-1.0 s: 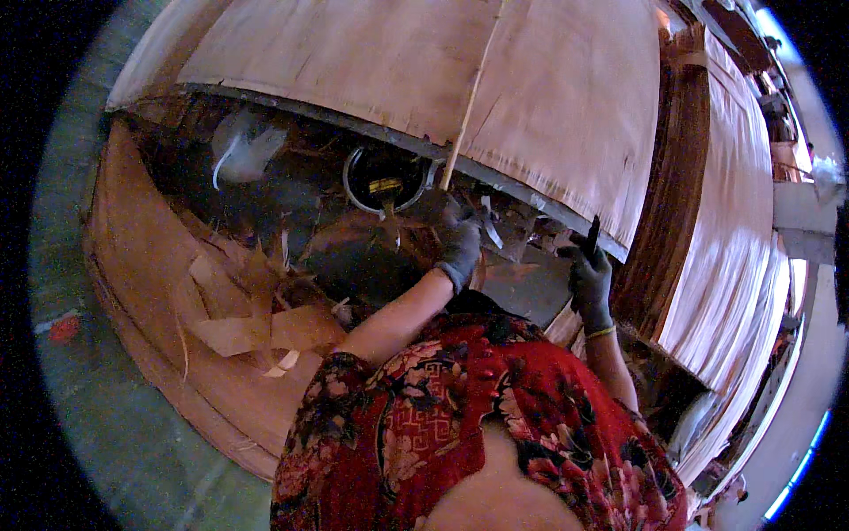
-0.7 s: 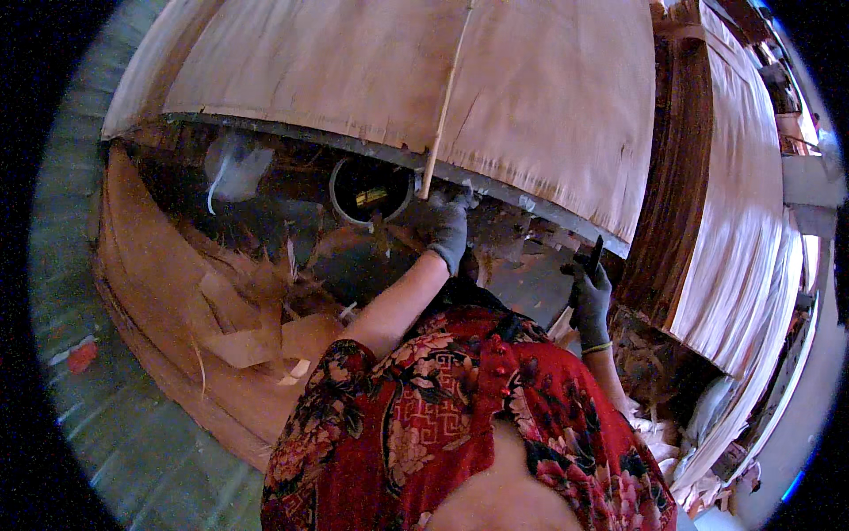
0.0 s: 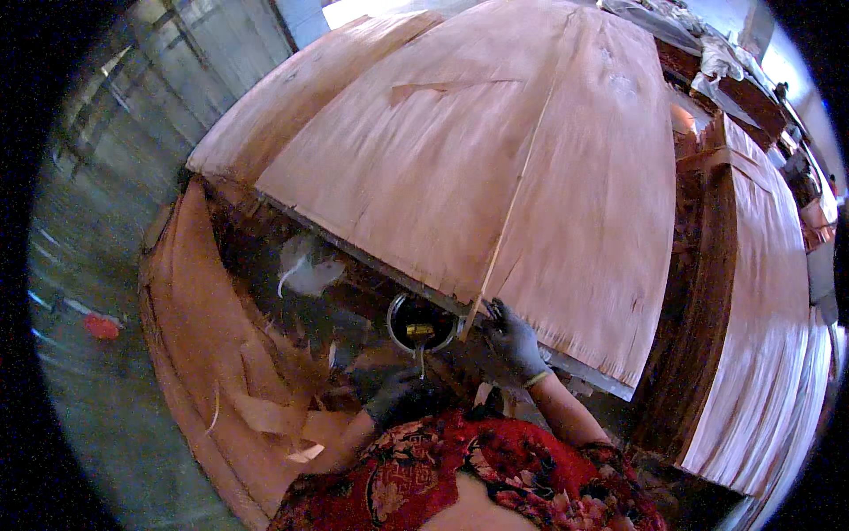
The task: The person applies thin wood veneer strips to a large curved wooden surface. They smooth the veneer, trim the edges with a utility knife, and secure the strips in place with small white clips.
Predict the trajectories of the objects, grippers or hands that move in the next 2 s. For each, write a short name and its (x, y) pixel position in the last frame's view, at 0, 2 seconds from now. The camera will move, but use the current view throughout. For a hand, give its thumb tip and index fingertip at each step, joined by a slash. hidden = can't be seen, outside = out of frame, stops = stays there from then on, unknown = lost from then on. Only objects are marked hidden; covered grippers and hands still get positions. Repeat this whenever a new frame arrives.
black utility knife: (490, 311) (478, 250)
left hand: (425, 382)/(434, 378) (407, 103)/(403, 106)
right hand: (487, 329)/(498, 301) (463, 253)/(465, 260)

